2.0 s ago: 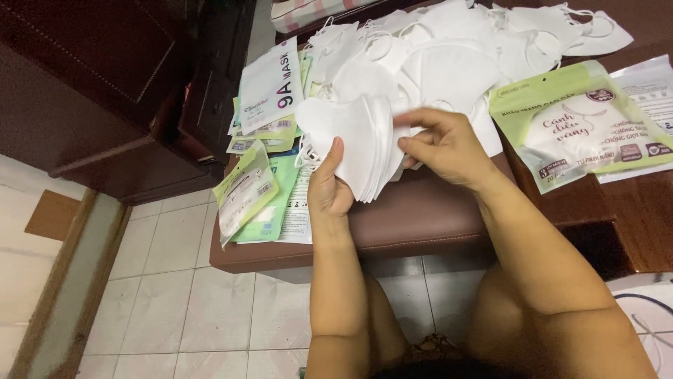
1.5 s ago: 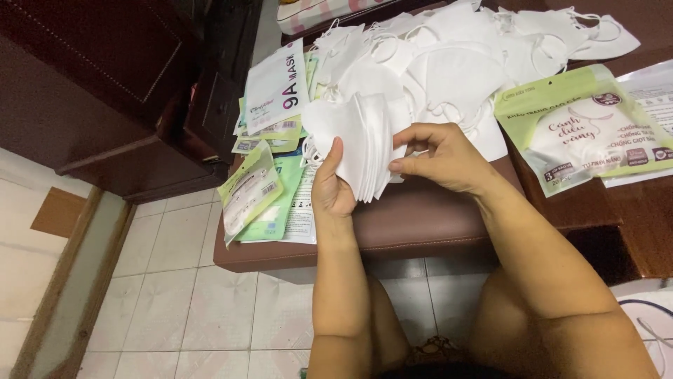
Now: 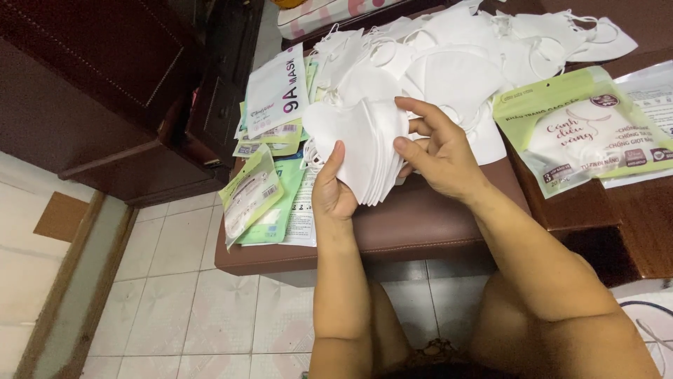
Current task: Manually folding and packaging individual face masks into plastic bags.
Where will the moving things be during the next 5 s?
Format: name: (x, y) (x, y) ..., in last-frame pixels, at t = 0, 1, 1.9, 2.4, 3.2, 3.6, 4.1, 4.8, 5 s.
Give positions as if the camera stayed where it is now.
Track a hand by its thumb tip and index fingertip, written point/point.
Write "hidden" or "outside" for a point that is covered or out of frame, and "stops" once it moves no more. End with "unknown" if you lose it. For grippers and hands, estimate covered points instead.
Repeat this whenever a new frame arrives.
stack of white face masks: (357, 145) (354, 147) (353, 146) (353, 145) (358, 147) (363, 150) (377, 155) (410, 115) (416, 109)
left hand: (339, 146)/(347, 136) (340, 146)/(348, 134) (340, 145)/(348, 133) (341, 145)/(348, 134) (343, 151)/(336, 137) (357, 148)/(332, 131) (378, 168)/(365, 145) (352, 152)/(331, 130) (320, 156)/(312, 142)
right hand: (398, 142)/(398, 100) (390, 156)/(385, 133) (392, 152)/(388, 127) (389, 153)/(385, 128) (406, 131)/(401, 126) (394, 147)/(399, 112) (407, 172)/(406, 148) (425, 129)/(428, 108) (428, 128)/(431, 103)

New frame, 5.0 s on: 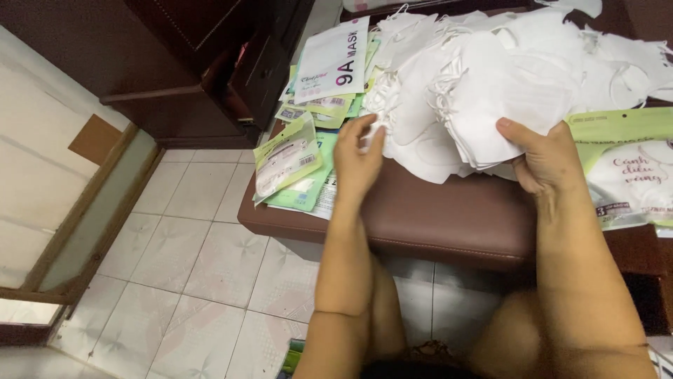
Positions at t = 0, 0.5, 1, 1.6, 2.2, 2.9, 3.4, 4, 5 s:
stack of white face masks: (496, 105) (474, 107) (434, 140) (377, 170) (376, 175) (380, 172) (389, 159) (523, 102) (434, 128)
bunch of green mask packets: (291, 160) (285, 153) (305, 163) (307, 166) (328, 182) (328, 181) (344, 170) (614, 134) (648, 138)
left hand: (382, 133)/(377, 117) (262, 137)/(240, 153) (315, 166)/(277, 135) (321, 161)/(293, 160) (302, 156)/(280, 163) (309, 134)/(292, 155) (341, 176)/(323, 150) (451, 131)/(436, 111) (382, 133)/(376, 128)
right hand: (506, 128)/(514, 102) (490, 125)/(499, 97) (445, 152)/(451, 128) (397, 171)/(389, 162) (391, 174)/(386, 165) (392, 173)/(388, 166) (410, 159)/(407, 147) (563, 136)/(574, 97) (457, 136)/(455, 125)

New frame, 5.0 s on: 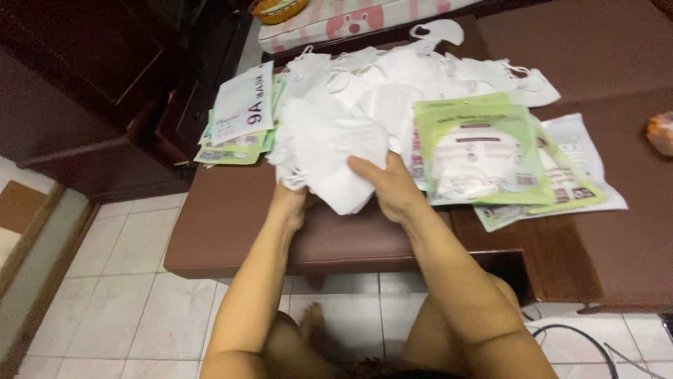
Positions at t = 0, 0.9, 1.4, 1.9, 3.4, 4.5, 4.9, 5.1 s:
stack of white face masks: (331, 156) (373, 195) (370, 193) (400, 190) (389, 195) (387, 215) (342, 220) (332, 207)
white 9A MASK plastic bag: (243, 103) (265, 99) (286, 112) (310, 194) (294, 204) (291, 214) (276, 206) (276, 206)
left hand: (300, 162)/(295, 158) (292, 133)/(283, 112) (286, 136)/(285, 126) (264, 179)/(269, 189) (334, 221)/(333, 212) (338, 220)/(331, 206) (343, 198)/(337, 191) (337, 199)/(333, 190)
right hand: (349, 162)/(352, 151) (387, 185)/(392, 184) (386, 194)/(385, 177) (418, 194)/(420, 181) (408, 193)/(412, 183) (406, 208)/(410, 200) (372, 208)/(368, 197) (360, 202)/(356, 190)

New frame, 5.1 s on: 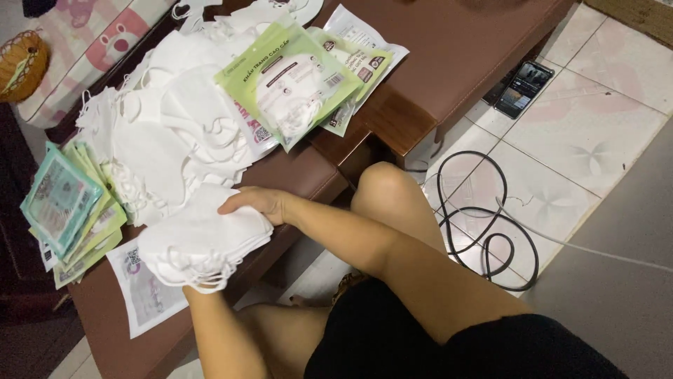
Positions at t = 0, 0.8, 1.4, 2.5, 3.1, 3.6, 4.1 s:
stack of white face masks: (205, 237) (192, 240) (195, 246) (195, 247) (192, 240) (182, 249) (189, 256)
white 9A MASK plastic bag: (149, 282) (93, 309) (112, 276) (167, 257) (180, 245) (187, 247) (195, 253)
left hand: (205, 226)/(198, 222) (155, 259)/(141, 261) (169, 256)/(155, 245) (212, 237)/(206, 230) (193, 243)/(186, 234) (229, 232)/(220, 222) (215, 241)/(206, 234)
right hand: (220, 213)/(215, 205) (215, 226)/(207, 205) (209, 239)/(194, 215) (223, 243)/(219, 233) (222, 238)/(226, 225) (228, 253)/(221, 239) (240, 252)/(214, 234)

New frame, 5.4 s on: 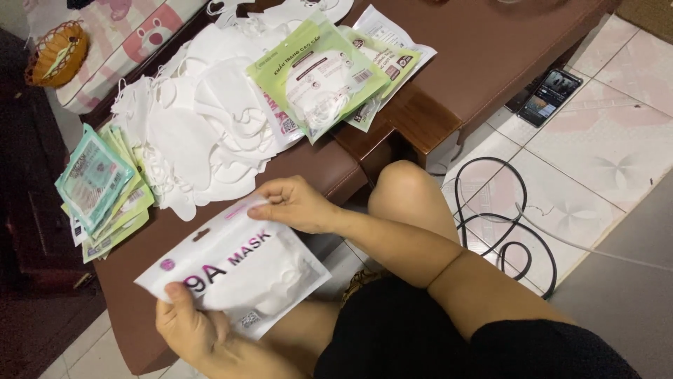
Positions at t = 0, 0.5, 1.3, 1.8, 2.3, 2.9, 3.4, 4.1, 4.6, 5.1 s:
stack of white face masks: (252, 279) (236, 268) (247, 232) (305, 77) (304, 67) stops
white 9A MASK plastic bag: (233, 270) (204, 261) (225, 221) (299, 69) stops
white face mask: hidden hidden hidden hidden (184, 150) (184, 150) (199, 193) (177, 187) (143, 205) (144, 193)
left hand: (167, 288)/(185, 279) (191, 296)/(180, 281) (231, 264)/(214, 252) (230, 265)/(228, 250) (151, 195)/(147, 187) (138, 170)/(134, 168) (156, 183)/(155, 179) (125, 193)/(122, 176) (91, 217)/(84, 204) (100, 203)/(90, 194)
right hand: (256, 219)/(249, 214) (272, 260)/(271, 252) (275, 220)/(276, 200) (317, 71)/(322, 41) (213, 144)/(203, 131) (189, 147)/(179, 111) (184, 152)/(180, 147) (222, 110)/(201, 78) (183, 128)/(166, 115) (207, 166)/(193, 143)

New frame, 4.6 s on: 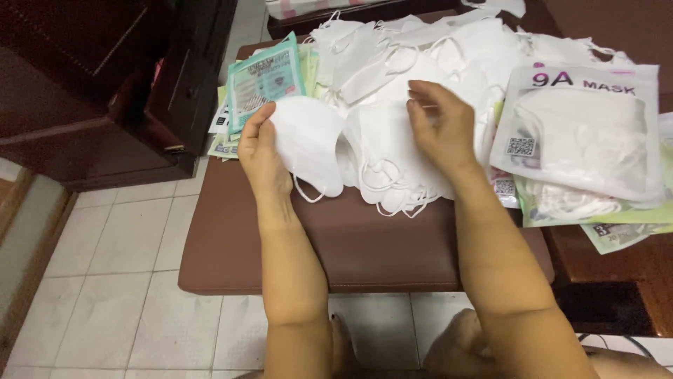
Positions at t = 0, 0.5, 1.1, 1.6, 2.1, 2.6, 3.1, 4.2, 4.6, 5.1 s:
white face mask: (308, 142) (323, 134) (324, 138) (325, 139) (323, 143) (330, 165) (314, 154) (303, 145) (307, 139) (346, 128)
white face mask: (391, 142) (391, 142) (391, 142) (393, 153) (363, 132) (311, 122) (300, 121) (290, 118) (303, 128) (343, 128)
white face mask: hidden hidden hidden hidden hidden (389, 156) (385, 104) (288, 111) (302, 123) (345, 126)
white face mask: hidden hidden hidden hidden hidden hidden (376, 172) (365, 142) (362, 123) (354, 120)
left hand: (266, 123)/(269, 107) (286, 118)/(285, 104) (292, 124)/(299, 107) (293, 124)/(300, 106) (309, 109)/(322, 108) (290, 117)/(258, 86) (279, 120)/(282, 102) (260, 121)/(262, 103) (280, 111)/(300, 107) (364, 141)/(348, 114)
right hand: (412, 104)/(410, 82) (390, 149)/(394, 118) (404, 137)/(407, 119) (412, 135)/(416, 107) (391, 114)/(397, 106) (389, 144)/(389, 114) (419, 91)/(420, 88) (388, 128)/(391, 117) (386, 108)/(395, 106) (361, 124)/(371, 99)

